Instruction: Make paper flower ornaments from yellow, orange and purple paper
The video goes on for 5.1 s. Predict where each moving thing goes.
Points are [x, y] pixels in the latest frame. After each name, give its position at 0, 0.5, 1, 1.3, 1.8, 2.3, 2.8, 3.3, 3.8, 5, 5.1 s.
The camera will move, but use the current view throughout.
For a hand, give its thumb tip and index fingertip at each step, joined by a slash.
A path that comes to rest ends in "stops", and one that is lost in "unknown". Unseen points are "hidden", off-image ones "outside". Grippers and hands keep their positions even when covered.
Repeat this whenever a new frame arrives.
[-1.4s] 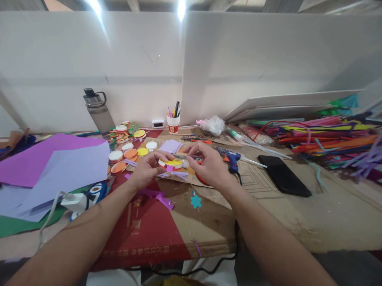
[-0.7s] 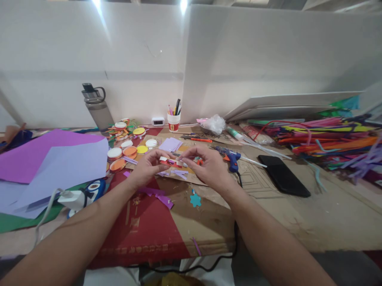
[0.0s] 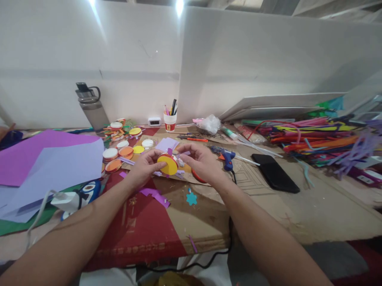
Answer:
yellow round paper ornament: [167, 165] [167, 165] [167, 165] [167, 164] [167, 164] [166, 162] [158, 154] [156, 153] [155, 151] [167, 163] [167, 163]
lavender paper strip: [178, 157] [179, 155] [181, 154] [182, 153] [182, 153] [180, 152] [172, 146] [169, 147] [169, 146] [181, 153] [182, 153]
left hand: [165, 164]/[165, 157] [168, 162]/[166, 157] [168, 163]/[166, 157] [168, 162]/[166, 157] [169, 162]/[165, 158] [166, 161]/[164, 156] [158, 152]/[156, 149] [156, 151]/[154, 150] [150, 150]/[152, 148] [165, 160]/[167, 155] [166, 160]/[167, 154]
right hand: [178, 155]/[177, 153] [178, 155]/[176, 152] [177, 157]/[176, 153] [177, 158]/[176, 153] [177, 158]/[176, 153] [180, 154]/[180, 148] [188, 148]/[187, 147] [192, 149]/[190, 150] [190, 152]/[188, 153] [174, 157]/[174, 157] [173, 159]/[174, 158]

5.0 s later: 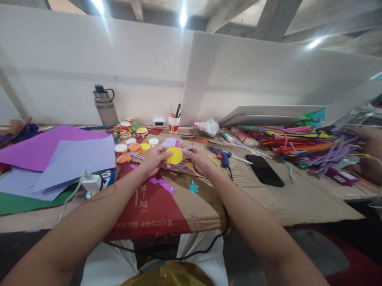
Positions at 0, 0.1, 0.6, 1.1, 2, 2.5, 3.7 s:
yellow round paper ornament: [174, 156] [174, 156] [174, 156] [174, 155] [169, 151] [166, 147] [165, 144]
blue hot glue gun: [223, 155] [223, 155] [223, 155] [223, 155] [223, 155] [221, 153] [194, 145]
lavender paper strip: [187, 148] [187, 148] [187, 148] [186, 149] [179, 142] [176, 142] hidden
left hand: [174, 153]/[174, 150] [174, 153]/[174, 149] [174, 153]/[173, 149] [175, 153]/[173, 148] [168, 148]/[166, 144] [168, 148]/[164, 143] [161, 149]/[166, 148]
right hand: [181, 151]/[180, 151] [180, 152]/[180, 153] [180, 153]/[180, 153] [180, 152]/[180, 153] [181, 163]/[180, 165] [218, 157]/[223, 159] [193, 155]/[190, 153]

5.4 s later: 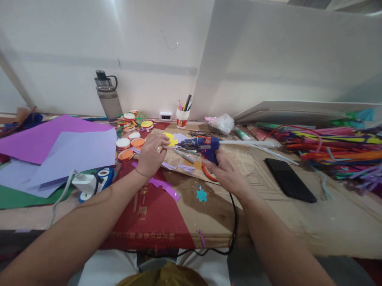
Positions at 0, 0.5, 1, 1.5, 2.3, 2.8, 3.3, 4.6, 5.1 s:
yellow round paper ornament: [168, 141] [165, 140] [167, 142] [169, 145] [176, 146] [179, 149] [179, 149] [177, 152] [178, 153]
blue hot glue gun: [205, 146] [227, 138] [232, 153] [232, 157] stops
lavender paper strip: hidden hidden hidden [185, 168] [199, 140] [188, 149] [187, 153] [171, 141] [172, 142]
left hand: [164, 147]/[169, 146] [162, 144]/[164, 140] [164, 145]/[166, 140] [166, 147]/[169, 143] [171, 151]/[174, 152] [173, 153]/[178, 153] [172, 154]/[179, 154] [179, 152]/[178, 143] [180, 153]/[178, 141]
right hand: [203, 158]/[200, 151] [220, 146]/[216, 147] [230, 150]/[234, 151] [189, 167]/[186, 168] [202, 140]/[201, 140] [193, 152]/[192, 155] [191, 156]/[190, 159] [188, 152]/[191, 143] [185, 155]/[188, 149]

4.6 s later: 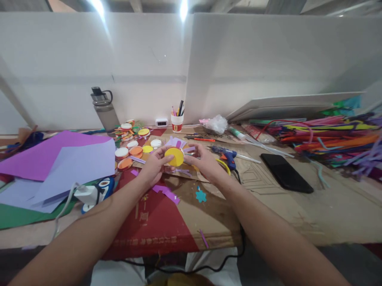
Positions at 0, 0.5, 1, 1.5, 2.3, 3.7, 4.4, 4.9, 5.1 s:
lavender paper strip: [167, 146] [167, 147] [167, 148] [167, 151] [166, 154] [166, 152] [166, 150] [166, 147] [168, 147]
left hand: [175, 156]/[174, 148] [176, 157]/[174, 146] [176, 157]/[174, 149] [172, 149]/[171, 148] [170, 149]/[168, 153] [170, 147]/[171, 152] [170, 147]/[173, 152] [173, 148]/[177, 153] [165, 144]/[169, 152]
right hand: [183, 156]/[186, 147] [181, 159]/[184, 153] [181, 157]/[186, 153] [182, 159]/[184, 154] [181, 161]/[183, 155] [181, 160]/[182, 154] [183, 159]/[185, 155] [183, 158]/[184, 152] [184, 156]/[186, 151]

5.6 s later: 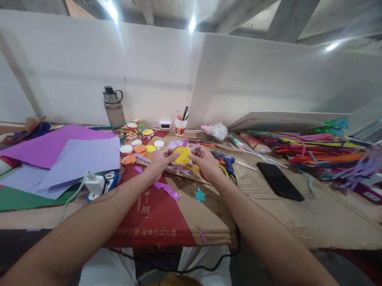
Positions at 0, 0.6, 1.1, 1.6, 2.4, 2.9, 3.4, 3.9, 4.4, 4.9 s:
yellow round paper ornament: [182, 156] [180, 158] [181, 154] [176, 146] [185, 153] [184, 155] [174, 145] [171, 143] [171, 146] [176, 152]
blue hot glue gun: [227, 161] [227, 161] [227, 161] [227, 161] [227, 161] [227, 161] [229, 156] [231, 150] [233, 145] [221, 143]
lavender paper strip: [195, 147] [193, 148] [192, 144] [185, 135] [169, 156] hidden hidden hidden hidden [158, 147]
lavender paper strip: [172, 146] [170, 149] [171, 145] [168, 139] [190, 165] hidden hidden hidden hidden [171, 162]
left hand: [180, 152]/[179, 154] [181, 159]/[176, 158] [181, 156]/[178, 154] [173, 149]/[172, 148] [179, 155]/[181, 153] [181, 158]/[178, 150] [174, 151]/[168, 146] [171, 148]/[165, 146] [172, 152]/[165, 146] [175, 156]/[169, 148]
right hand: [187, 155]/[189, 149] [182, 158]/[185, 160] [184, 155]/[183, 155] [191, 150]/[189, 153] [193, 156]/[189, 152] [186, 158]/[188, 154] [214, 147]/[215, 145] unknown

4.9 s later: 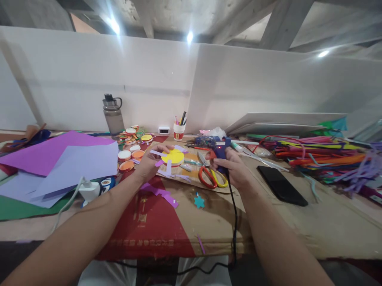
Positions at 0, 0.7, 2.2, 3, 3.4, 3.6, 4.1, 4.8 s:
yellow round paper ornament: [173, 157] [175, 159] [174, 157] [168, 151] [169, 148] [169, 149] [170, 151] [177, 160]
blue hot glue gun: [219, 148] [216, 152] [214, 153] [234, 150] [230, 162] [228, 168] stops
lavender paper strip: hidden hidden hidden hidden hidden [182, 179] [176, 177] [188, 167]
left hand: [172, 161]/[167, 153] [173, 161]/[169, 154] [171, 160]/[169, 153] [170, 156]/[166, 147] [170, 155]/[164, 146] [170, 155]/[164, 146] [171, 156]/[165, 148] [176, 164]/[171, 157]
right hand: [214, 160]/[215, 154] [213, 162]/[212, 158] [214, 162]/[212, 157] [227, 154]/[225, 155] unknown

